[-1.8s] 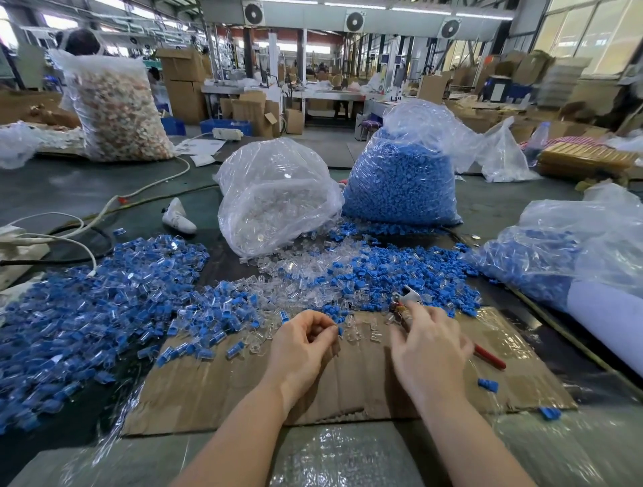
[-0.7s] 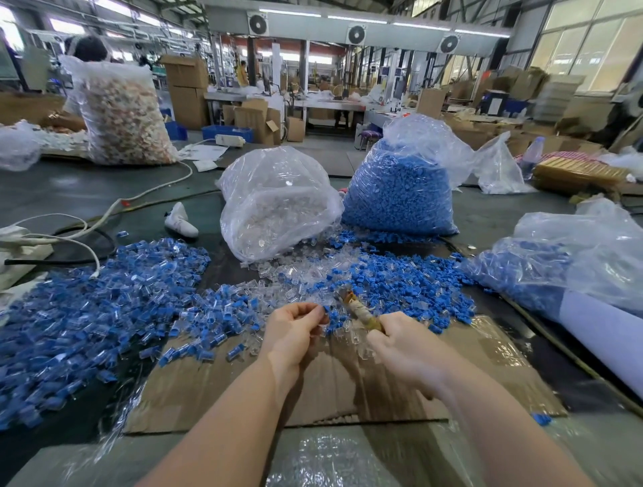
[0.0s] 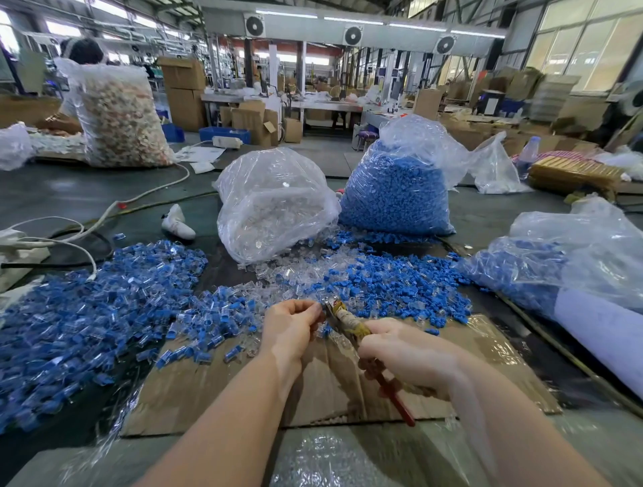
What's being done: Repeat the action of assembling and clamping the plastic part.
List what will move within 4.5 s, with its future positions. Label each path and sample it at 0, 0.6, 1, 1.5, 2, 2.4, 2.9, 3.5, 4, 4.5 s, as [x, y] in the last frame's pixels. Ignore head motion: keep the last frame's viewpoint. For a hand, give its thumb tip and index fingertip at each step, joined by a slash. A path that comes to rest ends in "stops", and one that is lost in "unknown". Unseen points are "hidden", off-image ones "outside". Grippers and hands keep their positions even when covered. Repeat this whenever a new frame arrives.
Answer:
pliers with red and yellow handles: [362, 339] [367, 333] [413, 335] [417, 337] [423, 338] stops
small blue plastic insert: hidden hidden hidden hidden hidden hidden hidden [327, 325] [340, 321] [343, 332]
left hand: [318, 307]/[323, 309] [314, 300]/[318, 300] [245, 295]/[249, 288] [331, 325]/[335, 311] [340, 333]/[341, 313] [338, 333]/[340, 315] [334, 334]/[338, 316] [325, 326]/[328, 320] [335, 337]/[338, 317] [331, 335]/[336, 331]
right hand: [359, 348]/[360, 353] [358, 352]/[349, 338] [400, 334]/[409, 317] [396, 334]/[415, 311] [371, 304]/[375, 293] [370, 298]/[366, 297] [367, 293]/[363, 301] [331, 311]/[325, 316] [343, 319]/[339, 315] [350, 333]/[344, 327]

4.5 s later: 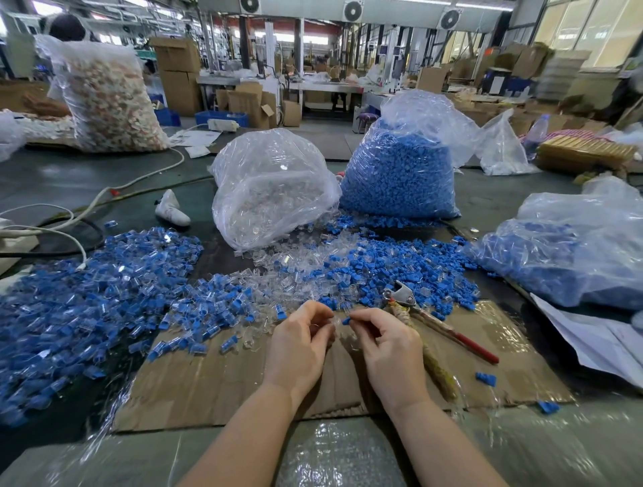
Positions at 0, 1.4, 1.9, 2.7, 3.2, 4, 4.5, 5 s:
pliers with red and yellow handles: [429, 330] [429, 330] [429, 330] [378, 322] [363, 328] [386, 313] [423, 325] [433, 327]
small blue plastic insert: [346, 321] [339, 326] [338, 325] [326, 301] [317, 298] [299, 295] hidden hidden
small clear plastic housing: [332, 321] [335, 324] [333, 323] [322, 299] [313, 296] [296, 293] hidden hidden
left hand: [332, 325]/[338, 321] [333, 324]/[342, 322] [332, 323]/[334, 320] [322, 296]/[325, 294] [311, 294]/[314, 294] [293, 289]/[298, 288] [267, 296]/[269, 279] [333, 314]/[326, 291]
right hand: [353, 323]/[346, 317] [335, 330]/[333, 320] [385, 309]/[402, 287] [367, 312]/[373, 336] [362, 349]/[355, 344] [371, 337]/[364, 311] [408, 323]/[429, 291] [370, 311]/[371, 293]

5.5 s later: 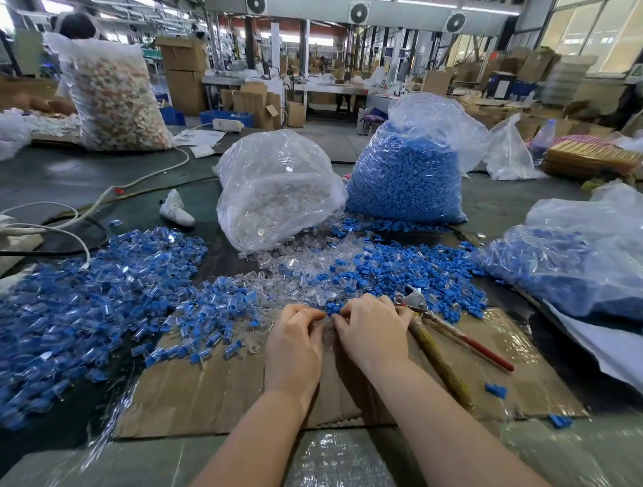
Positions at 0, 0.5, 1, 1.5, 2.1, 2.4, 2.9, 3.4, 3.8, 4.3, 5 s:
small blue plastic insert: hidden hidden hidden [359, 323] [358, 325] [352, 325] [346, 330] stops
small clear plastic housing: [325, 322] [323, 327] [331, 326] [337, 331] [339, 326] [340, 324] [340, 329] stops
left hand: [323, 315]/[324, 305] [329, 321]/[328, 305] [331, 320]/[335, 312] [340, 331]/[345, 318] [336, 334]/[340, 317] [337, 325]/[338, 327] [339, 331]/[345, 326] [338, 328]/[347, 323] [338, 327]/[344, 323] [342, 333]/[348, 328] [341, 330]/[343, 326]
right hand: [333, 305]/[339, 307] [357, 306]/[347, 304] [358, 325]/[358, 324] [360, 326]/[359, 325] [366, 330]/[359, 317] [358, 327]/[359, 331] [348, 333]/[357, 343] [346, 336]/[344, 321] [347, 336]/[348, 335] [338, 336]/[339, 327] [361, 322]/[370, 303]

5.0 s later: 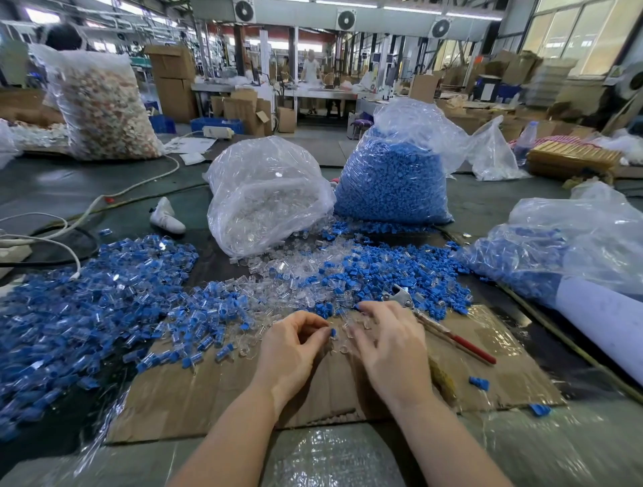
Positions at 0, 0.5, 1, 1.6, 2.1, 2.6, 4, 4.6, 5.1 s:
pliers with red and yellow handles: [428, 332] [422, 331] [367, 328] [360, 335] [365, 329] [416, 331] [424, 333] stops
small blue plastic insert: [333, 332] [329, 321] [320, 305] [314, 300] [302, 298] hidden hidden hidden hidden
small clear plastic housing: [328, 329] [325, 319] [315, 303] [309, 298] [298, 296] hidden hidden hidden hidden
small blue plastic insert: hidden hidden hidden hidden hidden hidden [343, 310] [345, 326] [333, 328]
left hand: [330, 329]/[331, 325] [324, 319]/[327, 315] [315, 299]/[318, 298] [309, 293]/[312, 296] [297, 295]/[299, 295] [228, 298]/[233, 283] [322, 321]/[324, 311] [322, 325]/[327, 315] [325, 327]/[327, 326]
right hand: [348, 321]/[357, 302] [408, 328]/[430, 321] [352, 327]/[361, 344] [356, 353]/[351, 350] [351, 351]/[345, 345] [402, 328]/[419, 299] [348, 304]/[344, 306] [353, 328]/[347, 323] [336, 329]/[342, 337]

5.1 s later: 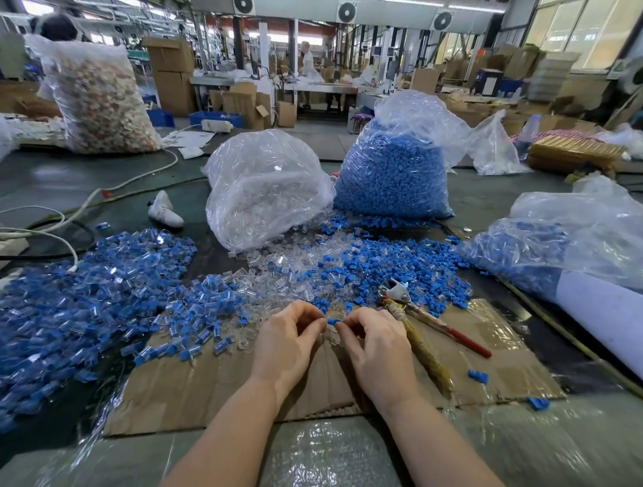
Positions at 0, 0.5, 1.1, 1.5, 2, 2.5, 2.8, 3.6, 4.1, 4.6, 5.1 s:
pliers with red and yellow handles: [423, 326] [423, 326] [423, 326] [423, 326] [423, 326] [419, 324] [373, 315] [363, 327] [368, 330] [383, 316] [426, 320]
small blue plastic insert: [333, 321] [334, 324] [334, 326] [334, 326] [331, 324] [327, 313] [320, 302] [315, 298] [321, 299] [301, 293] hidden
small clear plastic housing: [325, 320] [329, 324] [330, 324] [330, 324] [327, 322] [323, 311] [317, 299] [311, 297] [316, 297] [298, 290] hidden
left hand: [324, 321]/[327, 319] [326, 323]/[330, 322] [328, 324]/[333, 321] [330, 326]/[331, 322] [326, 323]/[328, 320] [323, 312]/[323, 310] [318, 300]/[319, 300] [311, 295]/[313, 296] [316, 296]/[318, 297] [297, 287]/[298, 289] [230, 296]/[236, 279]
right hand: [336, 323]/[342, 330] [331, 332]/[339, 332] [329, 328]/[328, 318] [325, 334]/[329, 320] [379, 304]/[396, 287] [408, 318]/[426, 318] [362, 314]/[365, 331] [364, 349]/[353, 346] [361, 343]/[358, 347] [368, 332]/[356, 320] [410, 321]/[429, 288]

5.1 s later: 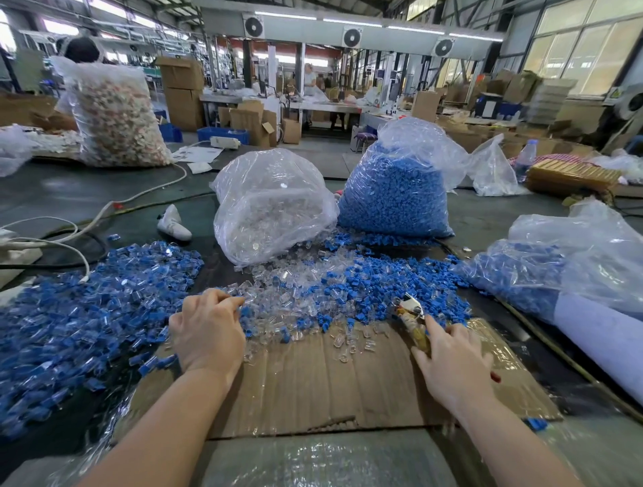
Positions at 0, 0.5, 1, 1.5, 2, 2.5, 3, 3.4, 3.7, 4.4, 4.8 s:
small blue plastic insert: hidden hidden hidden hidden hidden [353, 322] [346, 337] [338, 342] stops
left hand: [235, 310]/[241, 293] [350, 339]/[356, 320] [345, 339]/[347, 324] [340, 337]/[345, 323] [336, 335]/[341, 310] [333, 334]/[335, 321] [330, 339]/[334, 331] [334, 345]/[338, 337] [333, 343]/[339, 337] [335, 343]/[339, 339] [332, 339]/[333, 335]
right hand: [409, 339]/[428, 306] [397, 338]/[417, 309] [371, 301]/[365, 293] [378, 302]/[363, 299] [373, 301]/[357, 293] [362, 332]/[352, 315] [354, 340]/[348, 332] [339, 353]/[340, 348] [336, 349]/[337, 336] [334, 352]/[331, 336] [393, 329]/[421, 307]

